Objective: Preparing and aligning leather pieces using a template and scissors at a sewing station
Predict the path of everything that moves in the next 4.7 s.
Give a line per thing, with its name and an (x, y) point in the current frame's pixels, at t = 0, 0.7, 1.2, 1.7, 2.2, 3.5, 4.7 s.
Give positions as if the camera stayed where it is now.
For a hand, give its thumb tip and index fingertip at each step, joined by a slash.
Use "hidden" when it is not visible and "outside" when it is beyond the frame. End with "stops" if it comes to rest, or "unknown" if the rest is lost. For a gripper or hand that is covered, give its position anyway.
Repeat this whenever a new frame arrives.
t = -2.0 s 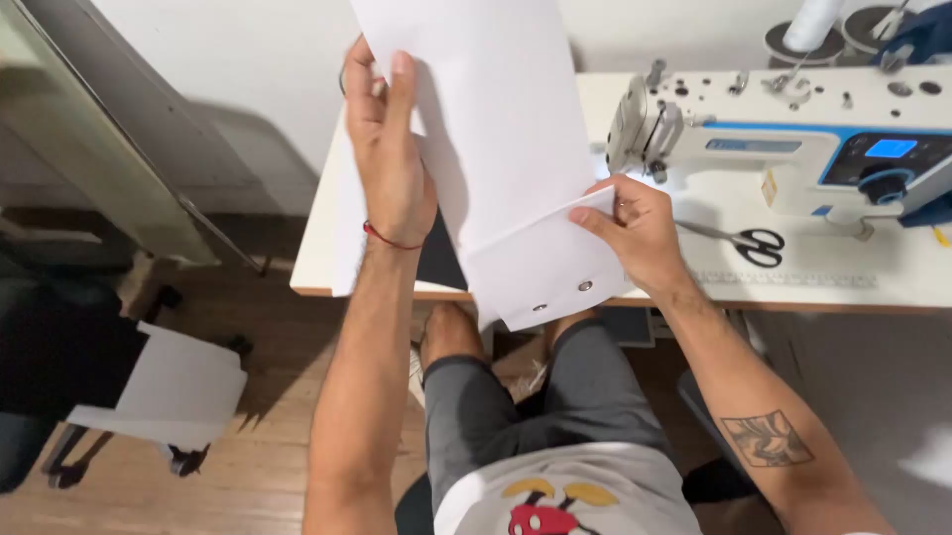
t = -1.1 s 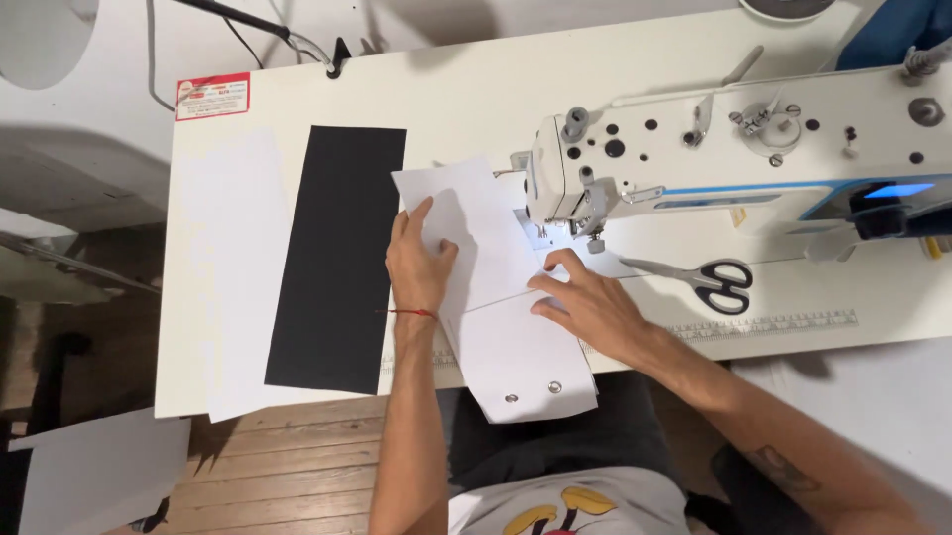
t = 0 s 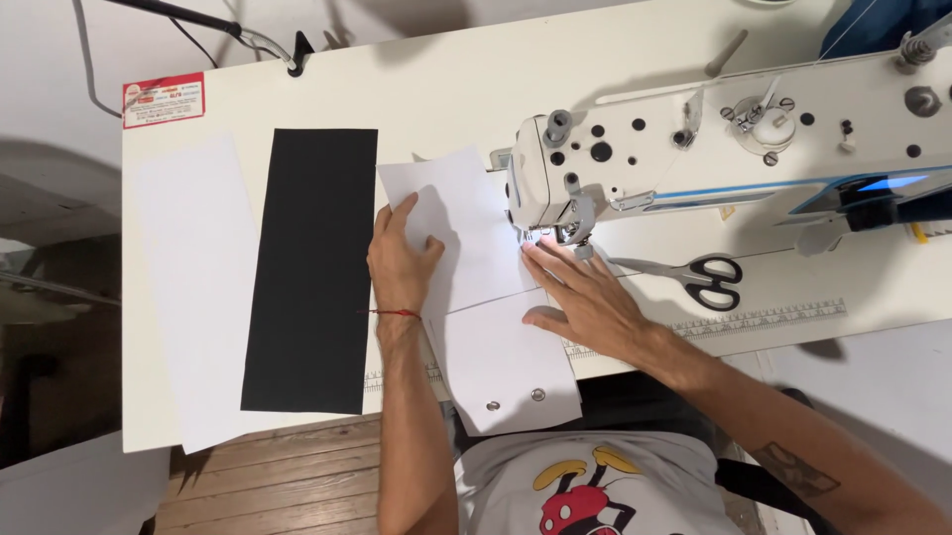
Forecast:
white leather piece with two eyelets: (479, 290) (480, 269) (484, 251) (478, 256) (478, 259) (474, 237) (473, 235)
left hand: (431, 243)/(415, 197) (438, 208)/(424, 162) (496, 275)/(489, 258) (502, 289)/(473, 267) (500, 296)/(473, 274) (489, 274)/(481, 250) (527, 282)/(515, 249)
right hand: (523, 318)/(520, 260) (529, 284)/(579, 260) (552, 409)/(566, 356) (552, 397)/(573, 375) (557, 393)/(580, 374) (545, 381)/(550, 353) (540, 353)/(530, 305)

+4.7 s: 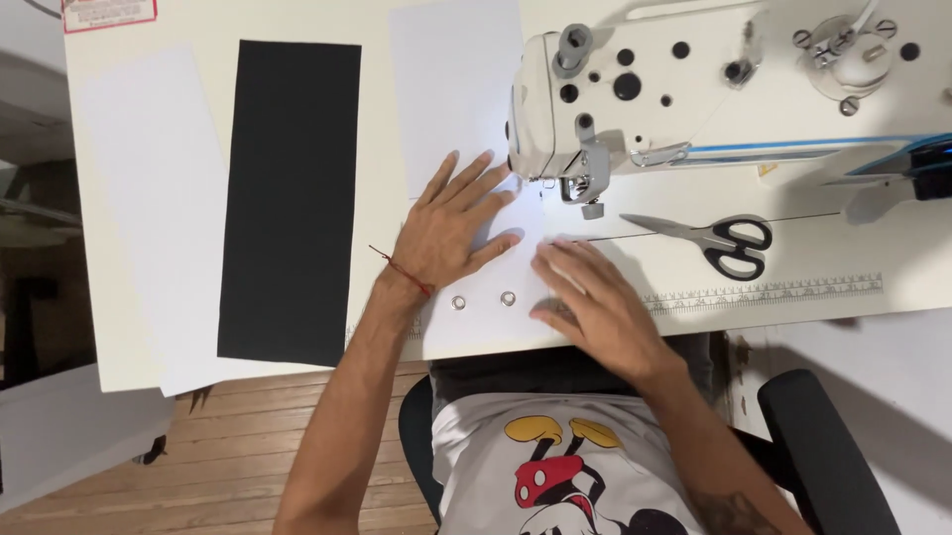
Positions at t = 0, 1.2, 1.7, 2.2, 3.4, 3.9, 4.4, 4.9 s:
white leather piece with two eyelets: (469, 178) (473, 170) (473, 171) (471, 169) (466, 176) (468, 174) (469, 169) (469, 157)
left hand: (526, 237)/(515, 198) (528, 223)/(521, 183) (525, 224)/(523, 183) (535, 225)/(524, 179) (529, 237)/(519, 186) (531, 235)/(521, 184) (533, 231)/(523, 179) (536, 220)/(523, 171)
right hand: (534, 315)/(527, 263) (534, 313)/(534, 264) (533, 312)/(533, 264) (562, 269)/(560, 236) (795, 251)/(807, 207) (792, 247)/(815, 200) (569, 330)/(546, 276) (560, 339)/(552, 292)

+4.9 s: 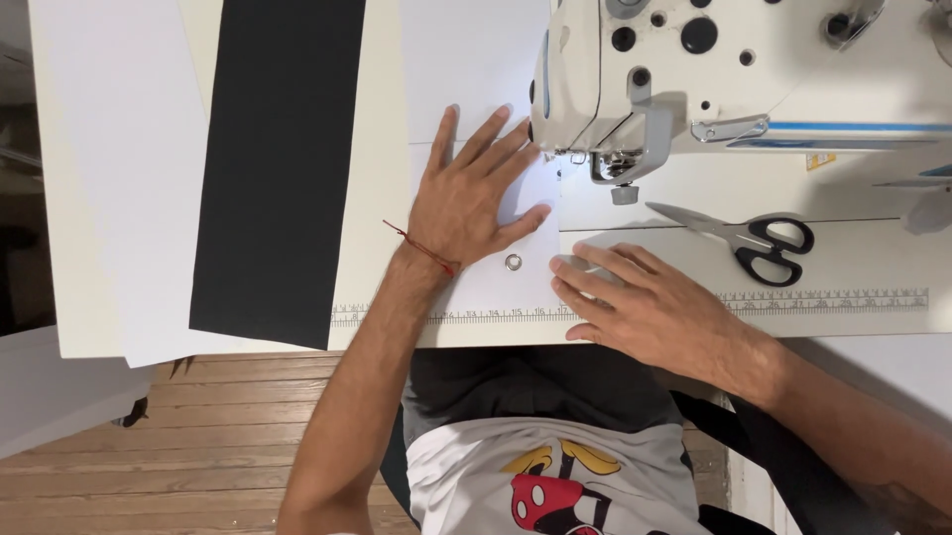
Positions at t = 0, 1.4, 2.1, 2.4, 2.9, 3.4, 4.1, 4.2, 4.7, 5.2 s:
white leather piece with two eyelets: (480, 128) (482, 93) (482, 72) (481, 67) stops
left hand: (551, 205)/(540, 148) (549, 168)/(547, 107) (563, 186)/(554, 74) (567, 177)/(553, 70) (545, 252)/(535, 150) (541, 240)/(543, 217) (541, 222)/(538, 216) (539, 223)/(538, 216) (541, 231)/(534, 219) (537, 226)/(548, 202)
right hand: (568, 339)/(562, 287) (560, 312)/(556, 256) (563, 292)/(561, 231) (565, 285)/(560, 228) (588, 282)/(570, 233) (586, 281)/(569, 230) (569, 286)/(561, 245) stops

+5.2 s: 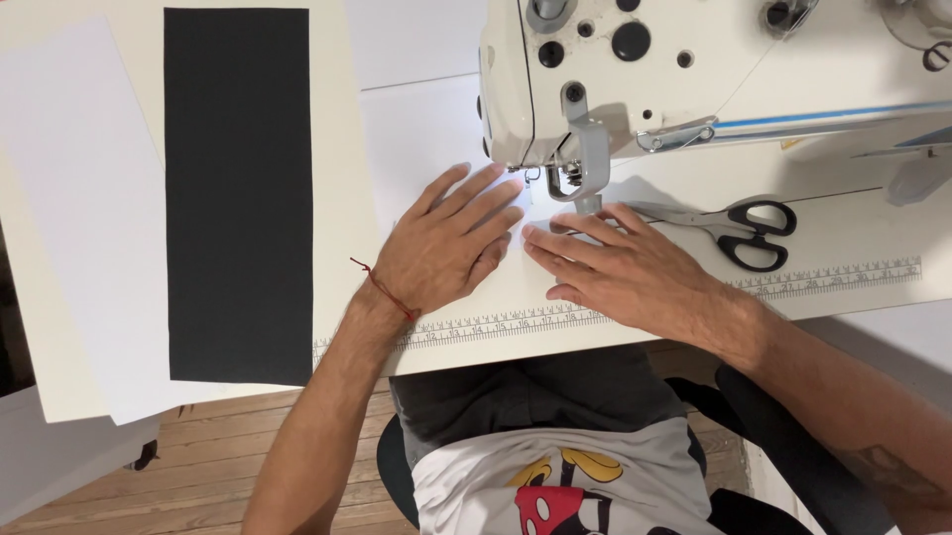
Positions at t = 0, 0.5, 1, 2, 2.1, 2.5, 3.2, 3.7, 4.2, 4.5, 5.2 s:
white leather piece with two eyelets: (430, 77) (427, 70) (423, 59) (423, 38) (421, 36) (421, 31) (415, 30) (414, 41) (415, 28) (408, 26) (401, 5)
black-handled scissors: (718, 223) (718, 223) (718, 223) (718, 223) (718, 223) (718, 223) (718, 223) (718, 223) (718, 223) (718, 223) (709, 244)
left hand: (510, 239)/(520, 212) (507, 227)/(512, 209) (506, 211)/(498, 196) (508, 180)/(502, 133) (507, 176)/(480, 150) (506, 170)/(502, 126) (496, 161)/(498, 109) (498, 156)/(505, 85) (497, 157)/(500, 113) (497, 151)/(500, 93) (475, 135)/(478, 81)
right hand: (551, 292)/(539, 249) (548, 280)/(533, 237) (543, 267)/(529, 221) (539, 255)/(521, 188) (538, 251)/(521, 183) (536, 239)/(518, 176) (713, 248)/(728, 196) (818, 222)/(855, 185) (815, 219)/(851, 183) (780, 240)/(799, 212) (735, 281)/(734, 214)

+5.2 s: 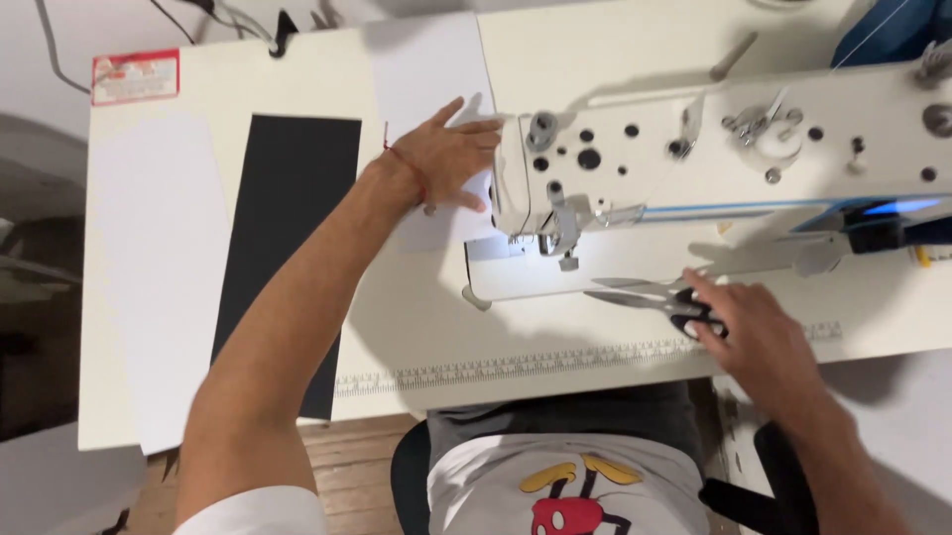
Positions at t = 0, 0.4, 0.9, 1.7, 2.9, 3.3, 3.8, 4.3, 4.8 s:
white leather piece with two eyelets: (434, 119) (395, 141) (368, 211) (338, 161) (499, 394) (482, 388) (477, 367) (476, 360) (474, 358)
black-handled scissors: (669, 300) (595, 366) (488, 323) (571, 348) (657, 295) stops
left hand: (484, 211)/(487, 172) (474, 227)/(465, 177) (418, 254)/(402, 238) (386, 168)/(397, 162) (434, 322)/(423, 276) (529, 364)/(522, 287) (527, 340)/(509, 259) stops
right hand: (692, 331)/(687, 277) (609, 406)/(594, 356) (505, 320)/(461, 337) (585, 386)/(575, 340) (538, 392)/(558, 358) (534, 396)/(533, 370) (529, 371)/(515, 345) (530, 366)/(523, 338) (530, 369)/(524, 339)

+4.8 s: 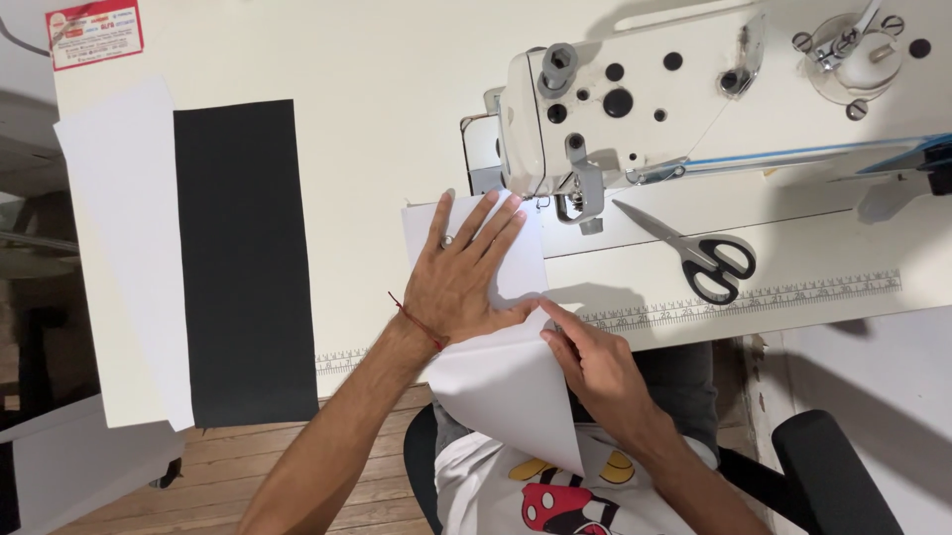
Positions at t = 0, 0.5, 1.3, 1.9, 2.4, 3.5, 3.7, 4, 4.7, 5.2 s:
white leather piece with two eyelets: (488, 327) (493, 332) (488, 342) (491, 336) (494, 332) (488, 311) (488, 307) (489, 300) (489, 282) (484, 269)
left hand: (544, 299)/(522, 212) (540, 306)/(528, 215) (539, 310)/(522, 217) (542, 301)/(524, 214) (546, 298)/(527, 211) (538, 284)/(524, 192) (537, 279)/(520, 191) (537, 271)/(515, 188) (535, 256)/(506, 177) (532, 246)/(506, 157)
right hand: (548, 336)/(541, 303) (588, 205)/(581, 196) (818, 248)/(842, 208) (808, 250)/(844, 203) (637, 348)/(627, 293) (569, 362)/(557, 321) (568, 359)/(558, 316) (563, 350)/(557, 305) (556, 335)/(555, 273) (554, 324)/(551, 260)

